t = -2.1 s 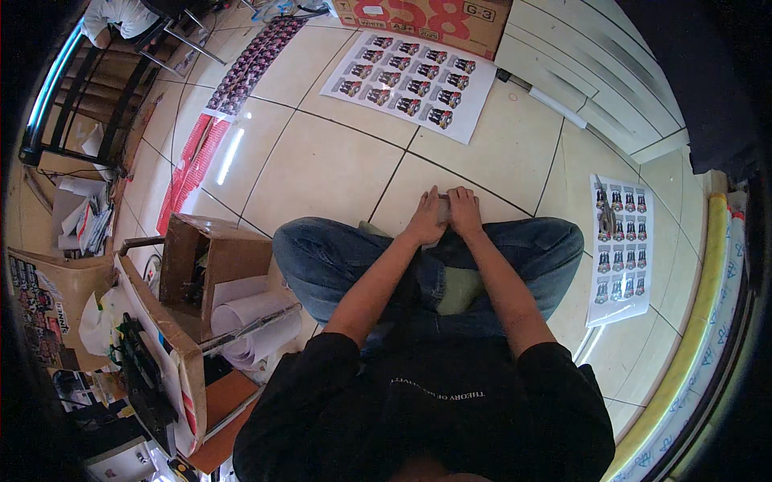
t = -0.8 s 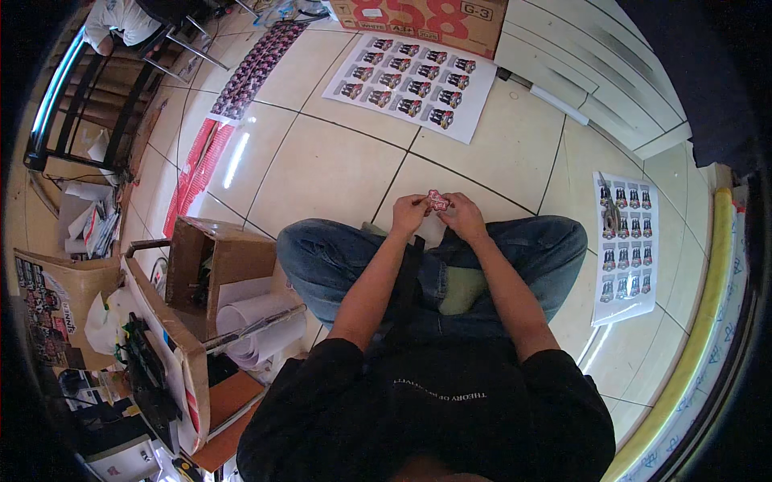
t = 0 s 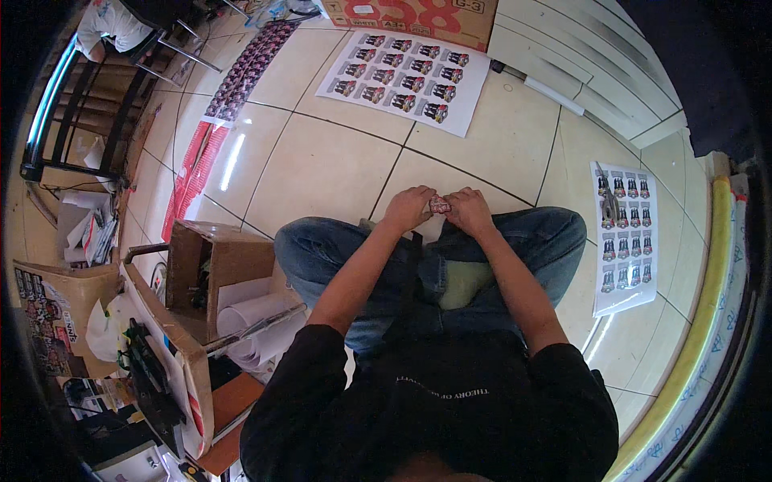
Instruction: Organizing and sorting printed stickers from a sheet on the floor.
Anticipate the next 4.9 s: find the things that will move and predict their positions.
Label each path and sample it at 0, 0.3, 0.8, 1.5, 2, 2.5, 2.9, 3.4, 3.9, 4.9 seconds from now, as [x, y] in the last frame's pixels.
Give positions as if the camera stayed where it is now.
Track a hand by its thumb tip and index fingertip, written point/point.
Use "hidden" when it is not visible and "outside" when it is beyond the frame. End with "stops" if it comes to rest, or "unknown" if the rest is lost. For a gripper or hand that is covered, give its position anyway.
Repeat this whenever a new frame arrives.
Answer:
left hand: [431, 216]/[434, 191] [433, 212]/[434, 192] [433, 212]/[433, 191] [429, 194]/[431, 193] [427, 191]/[427, 190] [428, 191]/[429, 191] [432, 195]/[432, 193] [437, 214]/[439, 193] [444, 216]/[442, 201] [438, 210]/[433, 199]
right hand: [450, 216]/[448, 201] [450, 215]/[447, 200] [449, 213]/[447, 198] [446, 209]/[447, 190] [450, 205]/[450, 194] [453, 198]/[454, 193] [449, 199]/[450, 195] [449, 204]/[448, 199] stops

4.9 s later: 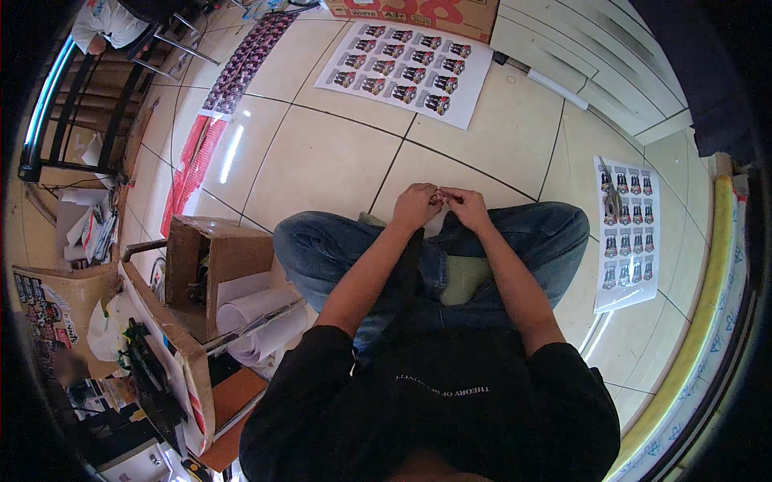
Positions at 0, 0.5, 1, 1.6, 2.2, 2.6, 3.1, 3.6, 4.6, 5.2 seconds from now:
red die-cut sticker stack: [438, 196] [443, 197] [432, 203] [233, 159] [380, 218] [396, 307] [387, 275] [394, 265] [282, 264] [282, 264]
black-and-white figure sticker stack: hidden hidden [297, 278] [297, 278] [297, 278] [297, 278] [296, 276] [304, 260] [321, 304] [382, 291]
left hand: [439, 204]/[434, 193] [446, 202]/[440, 187] [432, 212]/[429, 204] [375, 344]/[360, 331] [369, 365]/[354, 361] [287, 472]/[276, 456] [309, 268]/[302, 266] [315, 261]/[305, 271] [322, 311]/[310, 301] [380, 291]/[390, 283]
right hand: [449, 199]/[443, 188] [447, 196]/[446, 194] [446, 202]/[445, 198] [260, 135]/[261, 122] [394, 209]/[391, 205] [415, 286]/[404, 278] [396, 267]/[392, 264] [402, 260]/[399, 256] [285, 242]/[286, 241] [405, 306]/[364, 276]

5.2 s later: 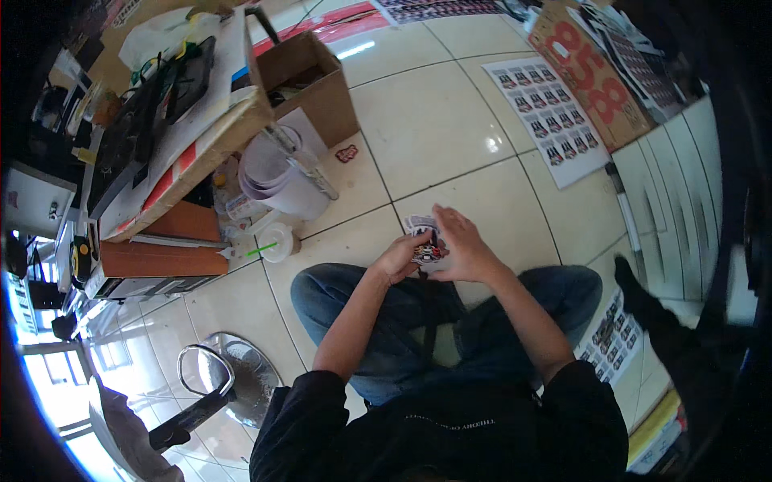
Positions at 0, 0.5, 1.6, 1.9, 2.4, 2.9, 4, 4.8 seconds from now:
black-and-white figure sticker stack: [426, 240] [446, 282] [451, 288] [437, 268] [429, 281] [431, 249] [444, 292] [428, 262]
left hand: [426, 239]/[436, 239] [452, 275]/[461, 271] [467, 280]/[466, 280] [443, 247]/[449, 254] [435, 244]/[451, 248] [448, 254]/[449, 251] [450, 270]/[461, 273] [426, 235]/[433, 258]
right hand: [438, 266]/[436, 212] [446, 293]/[440, 246] [460, 267]/[451, 266] [449, 267]/[440, 230] [435, 287]/[410, 244] [439, 275]/[440, 227] [445, 305]/[446, 260] [449, 277]/[464, 247]

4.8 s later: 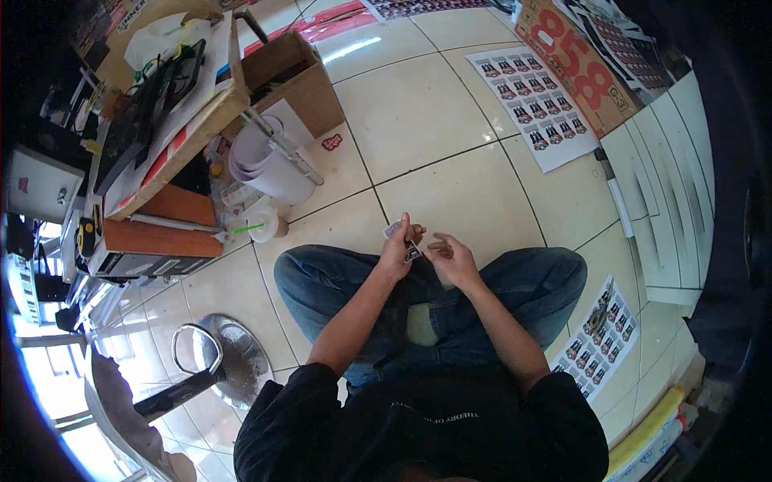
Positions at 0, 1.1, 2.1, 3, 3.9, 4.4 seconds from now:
black-and-white figure sticker stack: [404, 241] [422, 224] [427, 217] [404, 205] [346, 162] [346, 162]
left hand: [403, 215]/[410, 237] [414, 213]/[435, 222] [423, 231]/[426, 229] [403, 217]/[400, 214] [379, 206]/[374, 196] [387, 206]/[388, 202]
right hand: [425, 256]/[441, 227] [427, 244]/[425, 244] [442, 237]/[440, 238] [417, 220]/[417, 216] [375, 100]/[378, 92] [376, 78]/[378, 76]

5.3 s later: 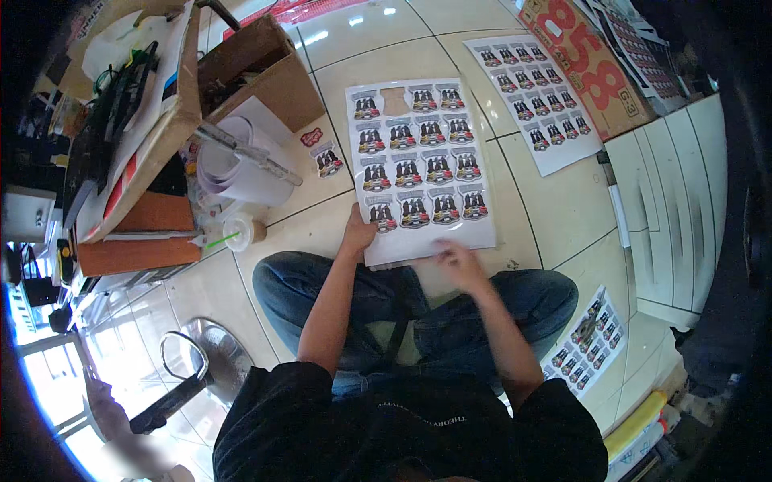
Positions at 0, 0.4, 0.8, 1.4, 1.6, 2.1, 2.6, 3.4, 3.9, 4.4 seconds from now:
sticker sheet with one cutout: [416, 169] [417, 172] [425, 175] [420, 172] [419, 173] [416, 171] [416, 171] [416, 171] [436, 206] [442, 223]
masking tape strip: [480, 157] [480, 165] [492, 171] [482, 174] [481, 176] [480, 177] [480, 177] [480, 177] [498, 220] [497, 248]
left hand: [374, 221]/[363, 204] [367, 211]/[362, 205] [362, 206]/[363, 201] [405, 250]/[381, 210] [389, 248]/[365, 210] [329, 380]/[300, 358] [326, 381]/[304, 359] [278, 289]/[272, 277] [378, 252]/[359, 233] [415, 297]/[426, 273]
right hand: [436, 263]/[439, 246] [482, 224]/[505, 218] [484, 247]/[493, 237] [477, 261]/[493, 248] [475, 257]/[491, 242] [504, 389]/[516, 382] [492, 396]/[502, 389] [542, 353]/[550, 335] [435, 312]/[456, 288] [452, 338]/[460, 321]

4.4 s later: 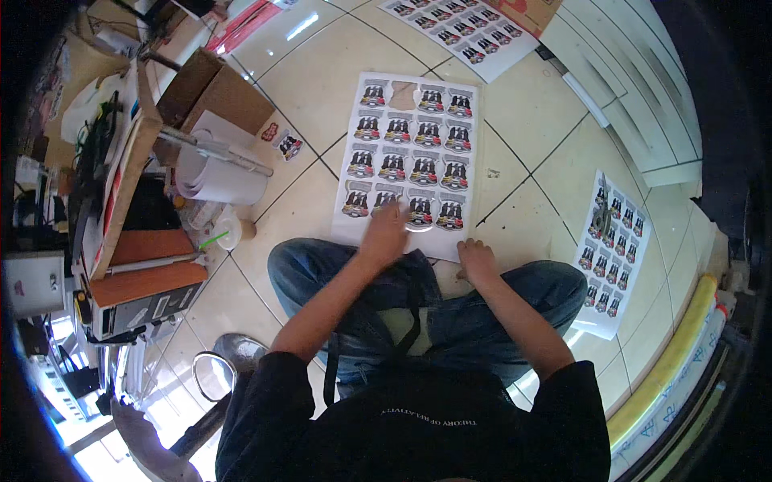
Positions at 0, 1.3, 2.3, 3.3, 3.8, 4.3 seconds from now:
masking tape strip: [475, 169] [474, 171] [476, 167] [478, 170] [476, 175] [478, 185]
right hand: [464, 271]/[465, 250] [471, 232]/[473, 230] [477, 191]/[478, 190] [501, 147]/[495, 150] [500, 155]/[496, 153] [498, 154]/[492, 146]

